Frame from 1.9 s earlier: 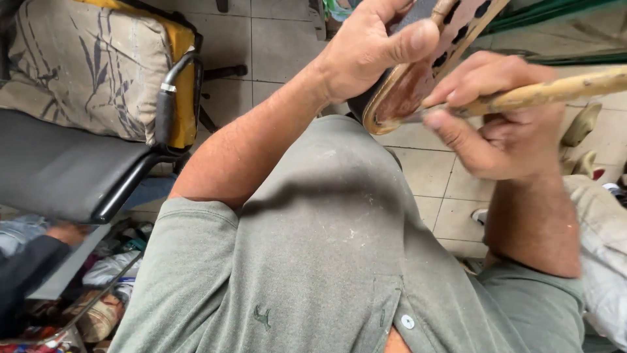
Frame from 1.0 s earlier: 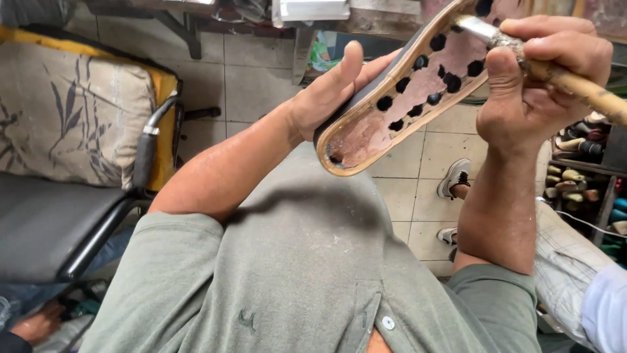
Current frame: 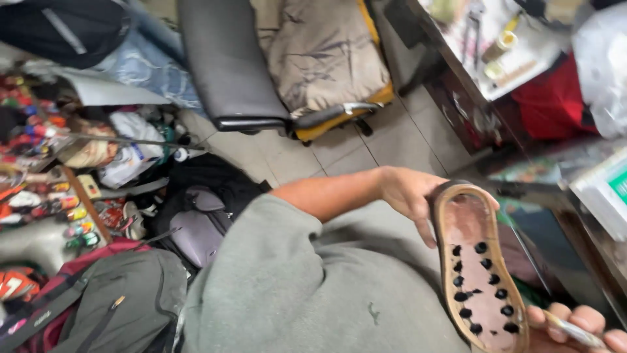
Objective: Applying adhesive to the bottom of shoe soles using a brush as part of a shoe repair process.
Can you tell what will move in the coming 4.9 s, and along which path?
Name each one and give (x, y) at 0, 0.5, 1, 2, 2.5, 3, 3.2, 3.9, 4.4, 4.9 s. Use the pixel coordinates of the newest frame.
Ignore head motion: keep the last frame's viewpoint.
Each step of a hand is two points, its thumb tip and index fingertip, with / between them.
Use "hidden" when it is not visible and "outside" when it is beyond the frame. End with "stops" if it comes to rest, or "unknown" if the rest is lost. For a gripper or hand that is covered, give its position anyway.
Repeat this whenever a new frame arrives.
tan-rimmed shoe sole with black holes: (477, 273) (440, 177) (381, 196) (342, 191) (360, 205) (438, 241) (486, 262) (477, 234) (501, 240) (471, 249)
long wooden-handled glue brush: (593, 340) (522, 224) (478, 152) (461, 185) (475, 196) outside outside outside outside outside
left hand: (430, 224)/(469, 226) (451, 103)/(455, 149) (360, 130)/(390, 155) (321, 122)/(378, 138) (357, 132)/(405, 152) (435, 178)/(483, 195) (470, 230)/(510, 259) (450, 207)/(501, 221) (470, 203)/(533, 229) (444, 203)/(487, 239)

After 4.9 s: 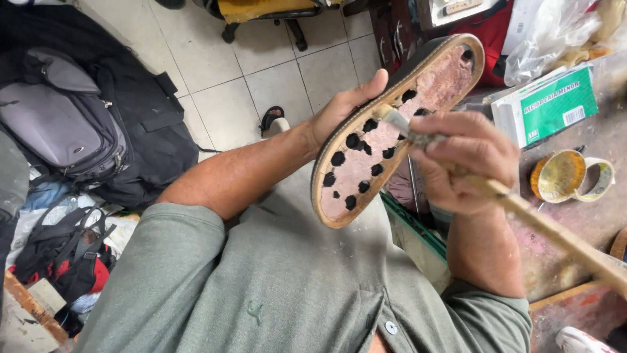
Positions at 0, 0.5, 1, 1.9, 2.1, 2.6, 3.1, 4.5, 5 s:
tan-rimmed shoe sole with black holes: (396, 127) (382, 127) (376, 93) (367, 79) (367, 88) (366, 116) (368, 96) (411, 95) (465, 115)
long wooden-handled glue brush: (514, 206) (568, 127) (544, 112) (509, 90) (575, 79) (587, 104) (535, 99) hidden (536, 193)
left hand: (383, 72)/(413, 118) (374, 69)/(412, 113) (363, 46)/(390, 82) (340, 43)/(383, 70) (340, 45)/(393, 72) (352, 64)/(397, 88) (352, 50)/(403, 72) (367, 66)/(416, 97) (421, 71)/(462, 120)
right hand: (436, 140)/(448, 143) (469, 82)/(499, 92) (400, 105)/(398, 84) (442, 74)/(453, 82) (470, 52)/(504, 58) (492, 38)/(522, 47) (437, 70)/(441, 81) (591, 209)/(580, 196) (450, 147)/(475, 146)

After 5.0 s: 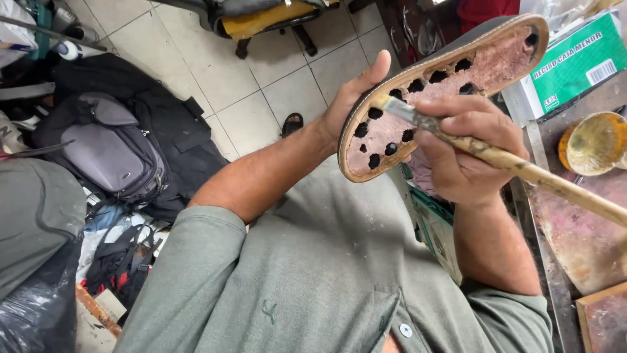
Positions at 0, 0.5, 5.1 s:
tan-rimmed shoe sole with black holes: (439, 93) (431, 95) (422, 79)
long wooden-handled glue brush: (519, 168) (516, 211) outside
left hand: (383, 54)/(437, 99) (377, 57)/(431, 109) (365, 63)/(425, 107)
right hand: (420, 129)/(445, 125) (425, 145)/(428, 145) outside

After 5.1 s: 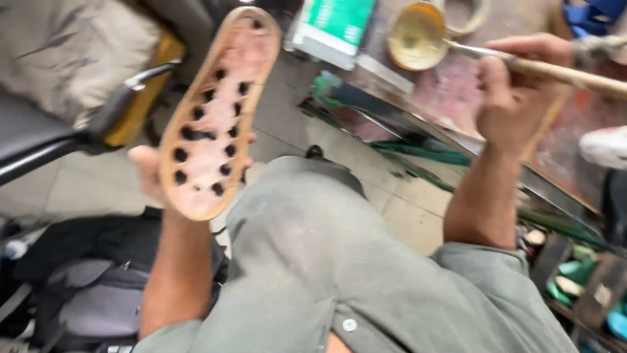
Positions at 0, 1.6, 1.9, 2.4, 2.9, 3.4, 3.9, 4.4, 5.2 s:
tan-rimmed shoe sole with black holes: (220, 113) (168, 96) (137, 77) (96, 72) (103, 84) (64, 101) (72, 104) (92, 87) (58, 98)
long wooden-handled glue brush: (558, 74) hidden outside (106, 93) (107, 99) (132, 153) (141, 143) (131, 110) (172, 177)
left hand: (150, 147)/(250, 129) (99, 109)/(150, 84) (44, 96)/(104, 76) outside/(96, 76) (5, 108)/(106, 69) outside/(65, 110) outside/(76, 111) (24, 129)/(99, 80) (17, 148)/(60, 107)

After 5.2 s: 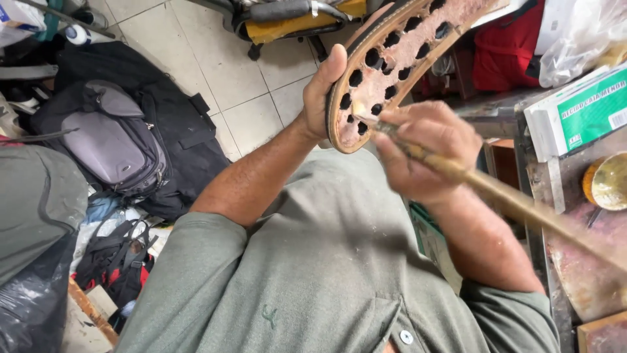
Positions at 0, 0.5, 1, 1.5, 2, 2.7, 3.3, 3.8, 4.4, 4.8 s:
tan-rimmed shoe sole with black holes: (409, 51) (441, 79) (456, 148) (428, 154) (440, 135) (483, 127) (472, 119) (440, 157) (415, 200) (428, 191)
long wooden-handled glue brush: (495, 191) (599, 189) outside outside (615, 180) (524, 162) (531, 210) (589, 168) (544, 205) (567, 151)
left hand: (338, 51)/(396, 53) (374, 60)/(429, 41) (453, 96)/(466, 123) (419, 108)/(438, 125) (404, 92)/(442, 107) (434, 87)/(475, 95) (418, 69)/(465, 79) (367, 106)/(453, 109) (424, 77)/(422, 161) (452, 67)/(453, 157)
right hand: (409, 107)/(413, 133) (453, 121)/(449, 124) unknown

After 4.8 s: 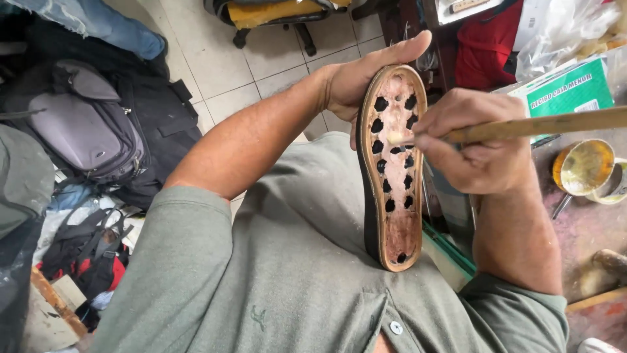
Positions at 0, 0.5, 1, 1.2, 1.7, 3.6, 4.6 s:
tan-rimmed shoe sole with black holes: (394, 169) (398, 158) (402, 159) (400, 156) (414, 161) (407, 168) (375, 158)
long wooden-handled glue brush: (529, 127) (524, 126) (540, 139) (544, 147) (563, 139) (549, 193) (495, 122)
left hand: (419, 36)/(421, 135) (433, 29)/(440, 126) (444, 24)/(428, 110) (436, 22)/(424, 116) (465, 41)/(447, 129) (409, 72)/(469, 131) (382, 60)/(422, 109)
right hand: (426, 128)/(433, 129) (425, 139)/(436, 141) (435, 111)/(451, 116) (448, 113)/(459, 127) (459, 131)/(472, 135) (468, 164)/(485, 163) (455, 99)/(464, 108)

